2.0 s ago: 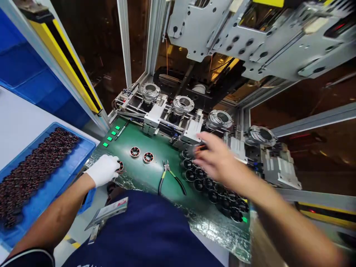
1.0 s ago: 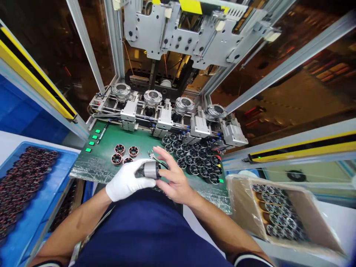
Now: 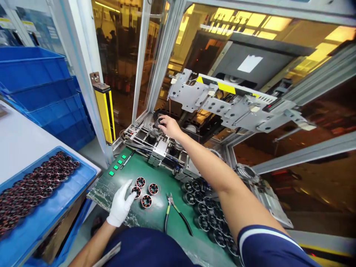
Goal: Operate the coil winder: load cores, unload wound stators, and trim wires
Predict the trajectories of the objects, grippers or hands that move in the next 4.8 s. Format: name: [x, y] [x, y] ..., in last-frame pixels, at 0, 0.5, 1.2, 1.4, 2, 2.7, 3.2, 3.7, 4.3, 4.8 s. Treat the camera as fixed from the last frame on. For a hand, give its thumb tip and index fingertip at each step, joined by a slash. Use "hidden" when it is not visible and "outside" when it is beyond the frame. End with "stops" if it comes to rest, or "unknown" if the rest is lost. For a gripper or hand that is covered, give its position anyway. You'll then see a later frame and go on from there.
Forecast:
unwound stator core: hidden hidden hidden hidden hidden [197, 221] [171, 210] [166, 191] [189, 134] [187, 136]
left hand: [134, 192]/[133, 181] [139, 195]/[138, 185] [137, 193]/[135, 184] [138, 191]/[136, 182] [164, 137]/[161, 126] [189, 219]/[185, 197] [165, 209]/[167, 195] [157, 202]/[152, 181] [135, 186]/[133, 178] [135, 186]/[133, 178]
right hand: [159, 125]/[160, 126] [158, 129]/[157, 129] [157, 130]/[157, 125] [155, 131]/[156, 126] [200, 176]/[201, 161] [197, 231]/[195, 226] [174, 215]/[168, 213] [174, 190]/[168, 192] [187, 139]/[185, 139] [188, 140]/[183, 138]

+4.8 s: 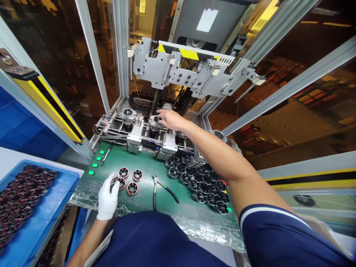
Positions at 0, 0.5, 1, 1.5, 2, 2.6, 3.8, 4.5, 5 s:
unwound stator core: hidden [176, 174] [176, 172] [193, 122] [192, 122] stops
unwound stator core: hidden hidden hidden hidden hidden hidden [227, 124] [224, 126] [218, 135]
right hand: [160, 122]/[157, 121] [172, 155]/[172, 148] [173, 176]/[173, 176] [193, 125]/[193, 124] [191, 126]/[189, 125] [199, 138]/[195, 125] [227, 130]/[226, 128] [225, 133]/[222, 131] [225, 142]/[219, 132]

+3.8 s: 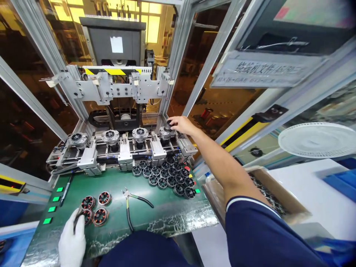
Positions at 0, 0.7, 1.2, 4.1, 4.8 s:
unwound stator core: [169, 124] [169, 126] [168, 134] hidden hidden
copper-wound stator: [85, 217] [85, 217] [85, 217] [85, 217] [79, 228]
left hand: [82, 217]/[81, 210] [83, 216]/[81, 209] [85, 221]/[83, 214] outside [88, 239]/[75, 216]
right hand: [171, 128]/[169, 127] [172, 131]/[169, 130] [174, 138]/[168, 132] [199, 213]/[197, 197] [96, 234]/[90, 226]

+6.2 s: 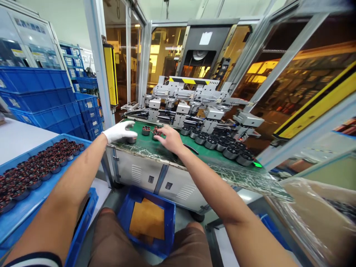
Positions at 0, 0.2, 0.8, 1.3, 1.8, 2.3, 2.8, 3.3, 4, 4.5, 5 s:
copper-wound stator: [146, 131] [145, 132] [141, 134] [142, 133] [147, 134] [152, 135] [152, 140] stops
copper-wound stator: [157, 133] [156, 131] [160, 128] [160, 128] [160, 128] [160, 128] [159, 126] [157, 128] [150, 224] [150, 212] [128, 204]
left hand: [139, 133]/[137, 122] [148, 132]/[148, 119] [144, 140]/[146, 133] [146, 139]/[146, 130] [160, 141]/[155, 136] [155, 140]/[149, 138] [160, 133]/[161, 121] [161, 136]/[160, 123] [152, 238]/[160, 206] [157, 225]/[153, 199] [138, 214]/[132, 195]
right hand: [154, 138]/[154, 134] [155, 137]/[156, 133] [150, 140]/[150, 139] [163, 143]/[159, 142] [171, 136]/[170, 133] [171, 143]/[165, 143] [164, 132]/[165, 132] [179, 144]/[173, 143] [168, 224]/[165, 228] [164, 225]/[163, 221] [181, 168]/[183, 166]

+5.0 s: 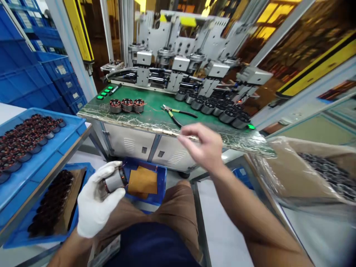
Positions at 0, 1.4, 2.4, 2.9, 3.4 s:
copper-wound stator: [114, 181] [124, 189] [96, 207] outside hidden
green and black wire cutters: [172, 112] [150, 211] [155, 197] [168, 149] [177, 118]
left hand: [126, 189]/[117, 172] [133, 199]/[125, 180] [104, 212]/[99, 198] outside [17, 171]/outside
right hand: [172, 137]/[175, 134] [156, 227]/[142, 199] [160, 213]/[151, 193] unknown

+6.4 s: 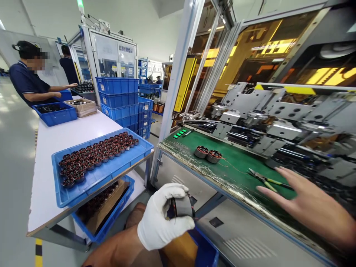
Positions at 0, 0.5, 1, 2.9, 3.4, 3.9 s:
copper-wound stator: [181, 207] [175, 198] [199, 211] [90, 174] hidden hidden
copper-wound stator: [201, 152] [201, 152] [201, 152] [201, 152] [201, 152] [189, 167]
green and black wire cutters: [266, 181] [288, 213] outside hidden [268, 176] [279, 176]
left hand: [193, 227]/[182, 195] [186, 209]/[178, 187] [212, 227]/[208, 203] [97, 178]/[94, 171] [177, 150]/[176, 136] [196, 173]/[198, 158]

